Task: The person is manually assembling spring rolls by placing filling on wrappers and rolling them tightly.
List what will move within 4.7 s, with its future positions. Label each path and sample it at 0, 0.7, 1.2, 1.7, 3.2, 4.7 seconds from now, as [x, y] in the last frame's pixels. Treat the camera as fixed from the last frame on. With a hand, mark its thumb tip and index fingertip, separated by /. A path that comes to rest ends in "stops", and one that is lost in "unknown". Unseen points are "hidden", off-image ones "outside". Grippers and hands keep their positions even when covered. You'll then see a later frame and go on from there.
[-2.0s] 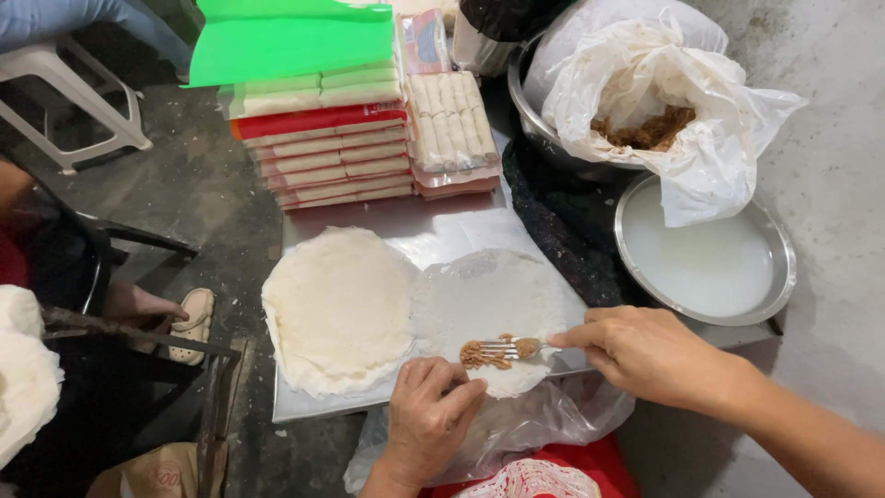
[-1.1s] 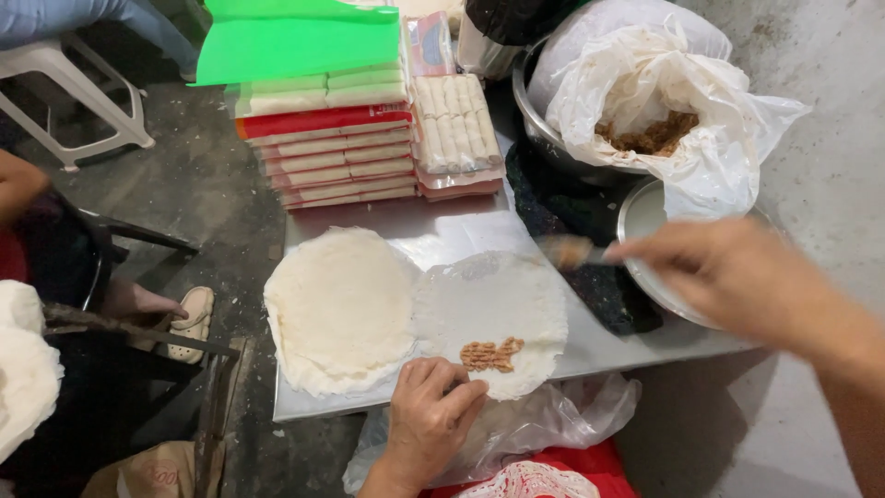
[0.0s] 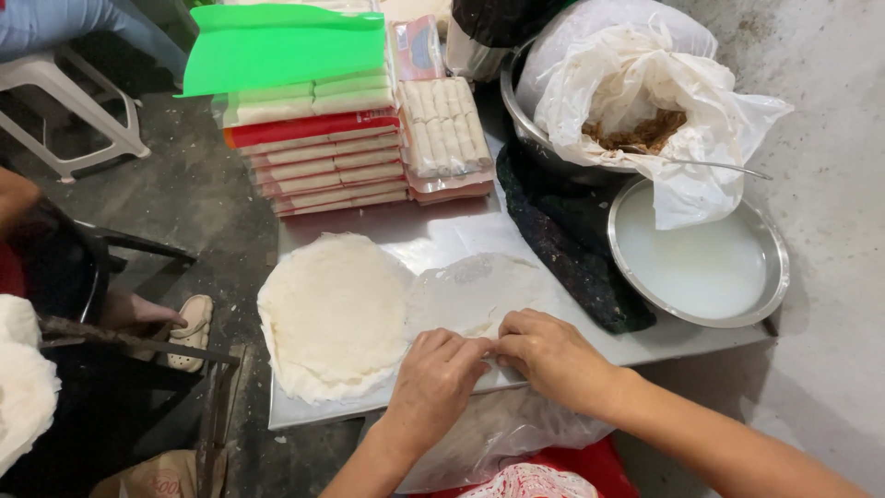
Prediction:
spring roll wrapper rolled around filling: [484, 318] [492, 312] [467, 305] [474, 302] stops
left hand: [482, 357]/[490, 346] [468, 327]/[503, 319] [447, 340]/[456, 325] [447, 337]/[471, 310] [456, 336]/[478, 327] [457, 337]/[479, 328]
right hand: [497, 355]/[493, 351] [534, 324]/[528, 311] [494, 334]/[477, 321] [496, 337]/[470, 332] [520, 267]/[453, 254] [524, 283]/[494, 253]

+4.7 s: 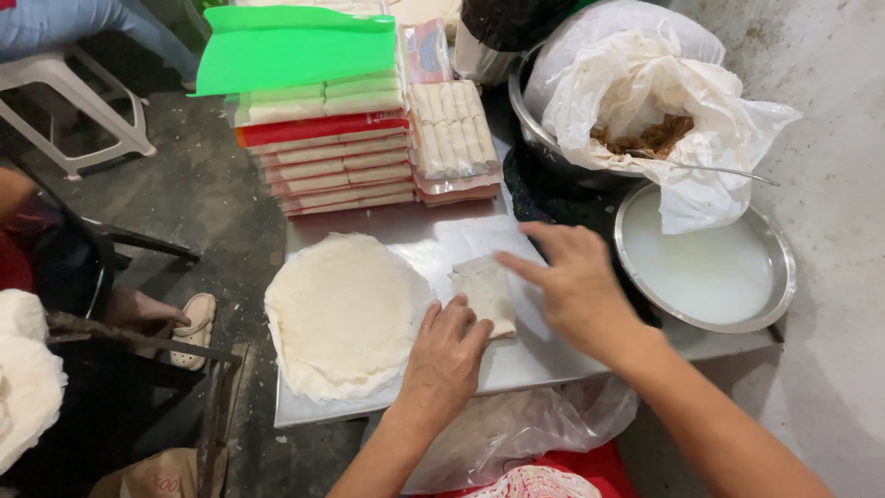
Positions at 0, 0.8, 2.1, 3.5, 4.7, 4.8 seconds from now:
spring roll wrapper rolled around filling: [484, 300] [484, 301] [483, 291] [480, 269] [494, 328] [486, 336]
left hand: [463, 338]/[485, 330] [462, 338]/[483, 328] [474, 301]/[467, 313] [458, 275]/[458, 276] [482, 328]/[485, 313] [480, 328]/[486, 306]
right hand: [531, 285]/[502, 255] [539, 267]/[495, 256] [492, 303]/[501, 310] [500, 266]/[498, 274] [524, 336]/[496, 324] [511, 350]/[489, 330]

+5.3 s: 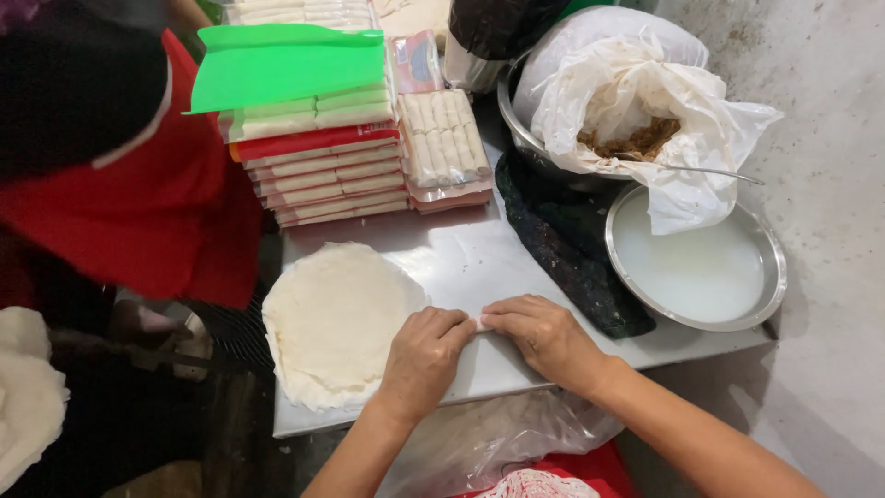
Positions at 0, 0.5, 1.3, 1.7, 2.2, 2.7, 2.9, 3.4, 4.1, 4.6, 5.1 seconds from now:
spring roll wrapper rolled around filling: [480, 324] [482, 316] [492, 322] [496, 337] [488, 330] [489, 326] [492, 321] [491, 324] [491, 324] [491, 324] hidden
clear plastic pack of spring rolls: [441, 141] [441, 141] [441, 141] [441, 141] [441, 141] [441, 141] [441, 141] [441, 141] [440, 140] [455, 161] [440, 312]
left hand: [464, 327]/[469, 326] [475, 323]/[474, 316] [480, 328]/[485, 318] [479, 334]/[481, 336] [479, 338]/[480, 325] [484, 331]/[479, 318] [482, 333]/[480, 320] [383, 327]/[364, 369] [349, 322]/[346, 311] [387, 313]/[372, 279] [430, 321]/[423, 281]
right hand: [502, 324]/[482, 319] [497, 315]/[489, 316] [503, 325]/[496, 315] [517, 329]/[502, 329] [519, 325]/[488, 317] [503, 323]/[495, 321] [496, 313]/[485, 298] [352, 81]/[338, 77] [467, 132]/[479, 127] [471, 170]/[483, 156] [494, 276]/[479, 261]

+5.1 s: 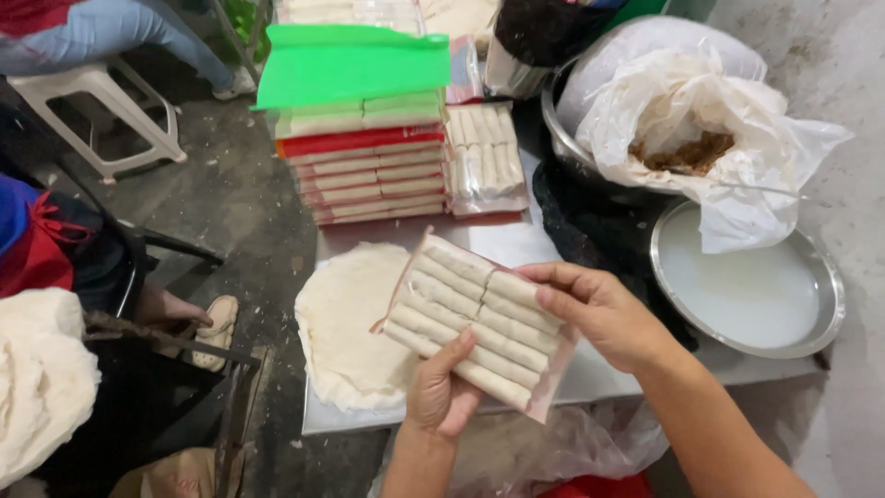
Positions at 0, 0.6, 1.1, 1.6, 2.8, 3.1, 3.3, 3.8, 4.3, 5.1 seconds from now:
spring roll wrapper rolled around filling: hidden hidden hidden hidden [530, 338] [530, 335] [533, 348] [505, 347] [505, 348] [495, 347]
clear plastic pack of spring rolls: [478, 324] [441, 348] [434, 360] [412, 361] [374, 362] [381, 363] [390, 362] [413, 369] [437, 377] [449, 378]
spring roll: [517, 290] [488, 317] [482, 333] [503, 325] [533, 284] stops
left hand: [471, 333]/[461, 291] [432, 372]/[417, 320] [444, 377]/[427, 330] [409, 373]/[388, 335] [370, 376]/[342, 337] [379, 376]/[352, 336] [387, 375]/[362, 334] [410, 382]/[385, 337] [435, 390]/[416, 342] [444, 386]/[430, 341]
right hand: [540, 291]/[522, 274] [538, 356]/[534, 325] [510, 363]/[524, 358] [525, 339]/[533, 317] [550, 327]/[536, 307] [557, 346]/[543, 327] [559, 364]/[544, 338] [534, 367]/[529, 344] [535, 370]/[519, 335] [553, 390]/[534, 342]

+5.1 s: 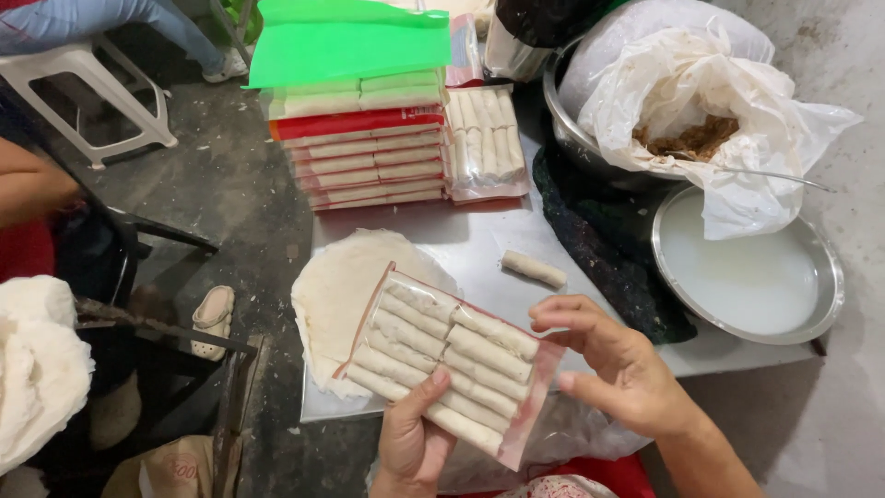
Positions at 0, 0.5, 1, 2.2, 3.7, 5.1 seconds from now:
spring roll wrapper rolled around filling: [495, 332] [501, 319] [482, 292] [479, 307] [318, 314] [358, 277]
clear plastic pack of spring rolls: [449, 362] [454, 355] [436, 336] [431, 338] [284, 373] [317, 323]
spring roll: [534, 268] [534, 268] [534, 268] [534, 268] [534, 268] [389, 23]
spring roll: hidden hidden [472, 397] [468, 399] outside [325, 13]
left hand: [445, 371]/[430, 326] [422, 357]/[428, 316] [446, 361]/[419, 313] [451, 360]/[420, 321] [296, 376]/[290, 358] [321, 337]/[288, 309]
right hand: [556, 373]/[536, 326] [556, 401]/[558, 281] [528, 408]/[525, 398] [489, 416]/[483, 393] outside [416, 50]/[435, 29]

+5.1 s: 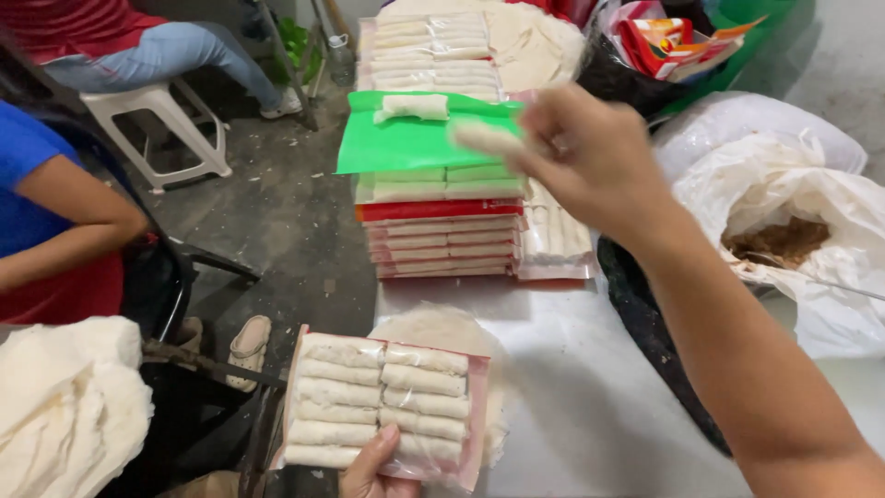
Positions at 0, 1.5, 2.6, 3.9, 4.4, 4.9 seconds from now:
clear plastic pack of spring rolls: [384, 407] [606, 291] [568, 223] [562, 209] [563, 225] [563, 225]
spring roll: [491, 140] [406, 126] stops
thin round spring roll wrapper: [442, 332] [442, 332] [442, 332] [442, 332] [436, 395] [444, 404]
left hand: [392, 427]/[354, 385] [598, 291]/[582, 265] [553, 279]/[532, 263] [527, 275]/[524, 262] [365, 408]/[342, 381] [380, 433]/[351, 389]
right hand: [511, 161]/[534, 146] [639, 316]/[638, 287] [554, 268]/[571, 224] [527, 232]/[532, 201] [426, 464]/[427, 434] [471, 361]/[474, 366]

